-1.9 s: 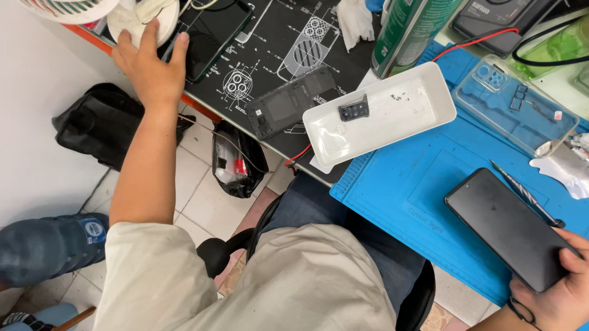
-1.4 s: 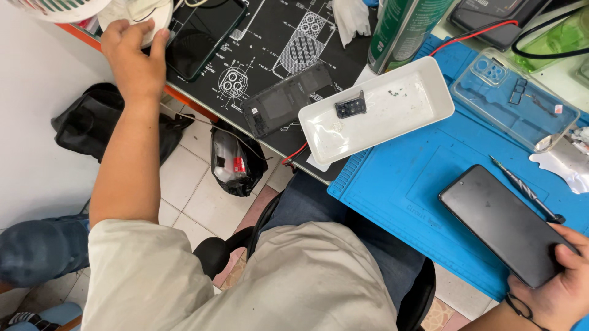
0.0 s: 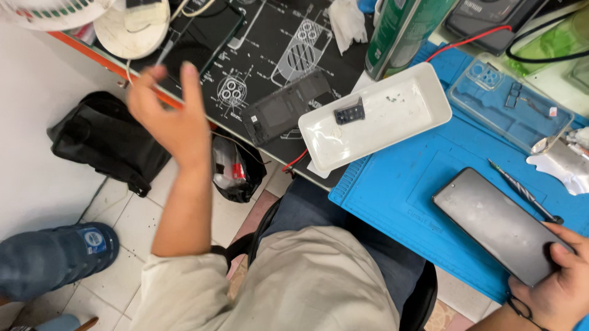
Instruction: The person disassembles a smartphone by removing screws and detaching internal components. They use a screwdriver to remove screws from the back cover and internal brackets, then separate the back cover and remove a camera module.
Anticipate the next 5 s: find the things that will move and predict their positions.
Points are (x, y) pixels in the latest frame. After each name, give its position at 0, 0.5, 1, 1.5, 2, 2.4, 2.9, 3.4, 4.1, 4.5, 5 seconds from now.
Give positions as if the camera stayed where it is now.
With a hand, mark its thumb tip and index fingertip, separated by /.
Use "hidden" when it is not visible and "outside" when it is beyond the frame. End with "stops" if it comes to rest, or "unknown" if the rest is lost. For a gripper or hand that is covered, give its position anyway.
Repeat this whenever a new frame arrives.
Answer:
black smartphone: (500, 226) (547, 221) (568, 191) (583, 182) outside (559, 191) (549, 197) (534, 198) (499, 153) (498, 153) (506, 162)
left hand: (191, 71)/(164, 70) (530, 228)/(567, 173) outside (579, 158)/outside (566, 221)/outside (533, 220)/outside (526, 222)/outside (517, 225)/outside (525, 185)/(505, 139) (516, 195)/(507, 130) (511, 209)/(522, 126)
right hand: (555, 259)/(545, 241) outside outside outside outside (572, 244)/outside (574, 246)/outside (557, 242)/(586, 197) (499, 231)/(527, 219) (492, 231)/(512, 222) (483, 225)/(499, 218)

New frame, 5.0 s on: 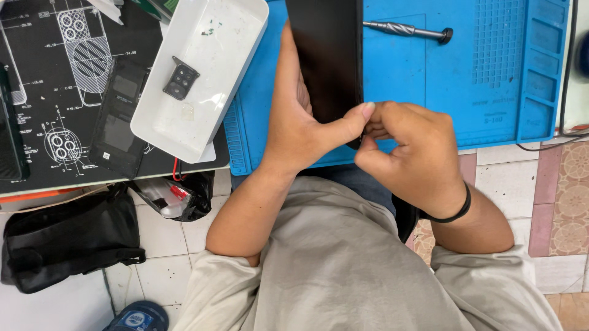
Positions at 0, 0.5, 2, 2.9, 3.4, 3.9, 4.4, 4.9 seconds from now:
black smartphone: (327, 60) (337, 62) (352, 61) (359, 83) (348, 96) stops
left hand: (365, 105)/(306, 9) (361, 111)/(298, 6) (346, 128)/(310, 3) (324, 118)/(348, 28) (322, 89)/(382, 77) (326, 90)/(396, 99) (325, 92)/(394, 103) (321, 90)/(390, 72)
right hand: (363, 134)/(366, 119) (359, 112)/(366, 96) (415, 49)/(417, 25) (425, 71)/(408, 32) (428, 85)/(408, 68) (428, 105)/(409, 94) (416, 108)/(397, 103) (411, 76)/(399, 56)

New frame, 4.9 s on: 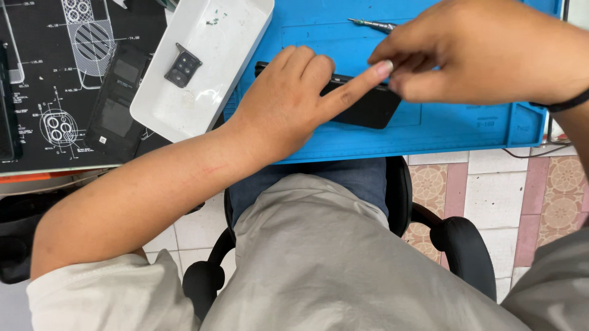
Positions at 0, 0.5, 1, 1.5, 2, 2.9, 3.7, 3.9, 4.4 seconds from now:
black smartphone: (339, 97) (368, 52) (377, 77) (378, 86) (386, 89) (388, 115) (375, 114) (376, 115) (374, 118)
black plastic phone midframe: hidden hidden (350, 59) (311, 66) (306, 71) (316, 69) stops
small copper-backed camera module: hidden hidden hidden (362, 29) (370, 33) (379, 56) (368, 83) (369, 91) (369, 85)
left hand: (315, 87)/(379, 71) (344, 104)/(339, 3) (373, 136)/(365, 52) (349, 131)/(310, 55) (334, 126)/(289, 54) (348, 130)/(349, 86) (349, 141)/(373, 128) stops
right hand: (399, 77)/(388, 58) (378, 87)/(367, 55) (380, 75)/(353, 72) (405, 73)/(354, 66) (418, 81)/(362, 56) (405, 114)/(375, 92) (387, 112)/(411, 103) (387, 113)/(411, 101) (392, 111)/(418, 104)

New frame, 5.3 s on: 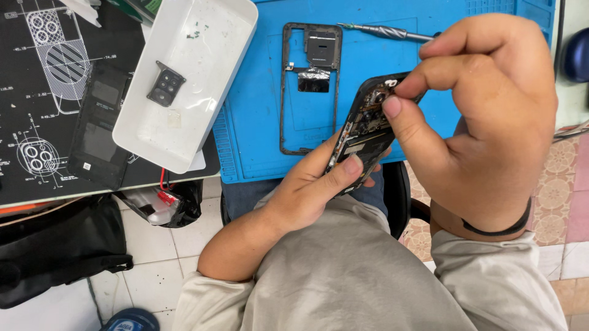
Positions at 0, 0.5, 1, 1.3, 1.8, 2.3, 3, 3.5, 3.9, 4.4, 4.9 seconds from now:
black smartphone: (366, 133) (369, 128) (367, 124) (365, 133) (354, 137) (346, 134) (313, 121) (308, 125) (310, 128) stops
small copper-backed camera module: (378, 97) (384, 99) (390, 96) (400, 121) (403, 156) (409, 157) (344, 201) (332, 229) (335, 234) (332, 238) (331, 237)
left hand: (353, 161)/(376, 126) (355, 165)/(370, 122) (354, 160)/(371, 118) (339, 153)/(375, 135) (327, 155)/(366, 138) (318, 154)/(359, 135) (316, 196)/(332, 140) (309, 212)/(310, 157) (312, 211)/(316, 157) (310, 210)/(340, 162) (312, 210)/(336, 158)
right hand: (409, 112)/(424, 104) (409, 114)/(422, 104) (403, 111)/(415, 104) (409, 110)/(429, 121) (410, 144)/(425, 162) (406, 156)/(489, 107) (353, 204)/(385, 141) (352, 235)/(389, 160) (349, 244)/(376, 190) (345, 245)/(389, 212) (345, 244)/(389, 222)

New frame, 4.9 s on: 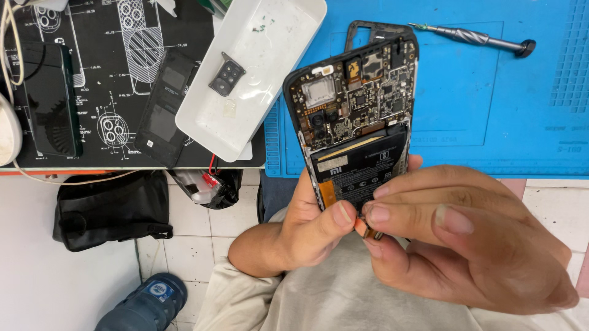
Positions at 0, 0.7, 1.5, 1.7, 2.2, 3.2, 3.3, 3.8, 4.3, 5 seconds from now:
black smartphone: (354, 129) (307, 147) (320, 145) (323, 143) (310, 149) (346, 135) (359, 129) (372, 147) (283, 176) (442, 137)
black plastic phone midframe: (370, 30) (370, 30) (370, 30) (370, 30) (370, 30) (370, 30) (370, 30) (370, 30) (370, 30) (354, 102)
small copper-backed camera module: (365, 229) (467, 172) hidden hidden hidden (444, 109) stops
left hand: (346, 205)/(375, 159) (325, 194)/(375, 152) (335, 187)/(394, 165) (339, 185)/(394, 163) (344, 180)/(393, 155) (285, 148)/(338, 122) (271, 140)/(325, 118) (277, 134)/(324, 117) (319, 140)/(350, 135) (365, 142)/(324, 81)
right hand: (375, 243)/(429, 216) (464, 176)/(515, 148) (456, 108)/(461, 104) (453, 109)/(460, 105) (451, 111)/(455, 108) (510, 107)/(508, 91) (525, 113)/(520, 93) (458, 126)/(474, 111) (372, 176)/(373, 146) (469, 162)/(474, 139)

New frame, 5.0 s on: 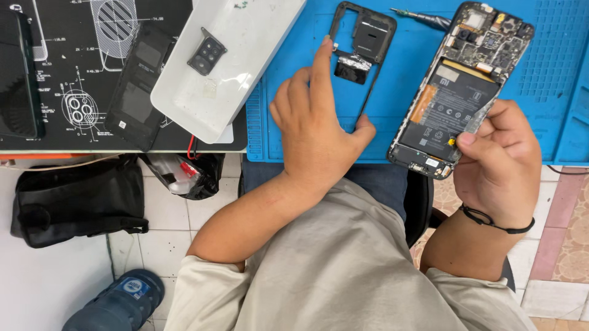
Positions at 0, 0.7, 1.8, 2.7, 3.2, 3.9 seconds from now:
black smartphone: (460, 92) (395, 104) hidden hidden hidden hidden
black plastic phone midframe: (357, 66) (316, 69) hidden hidden hidden hidden
left hand: (362, 117)/(324, 44) (326, 115)/(298, 57) (224, 161)/(244, 163) (363, 113)/(370, 112) (400, 120)/(403, 90) (416, 133)/(410, 91)
right hand: (467, 136)/(473, 113) (403, 134)/(408, 105) (437, 111)/(455, 85) outside unknown

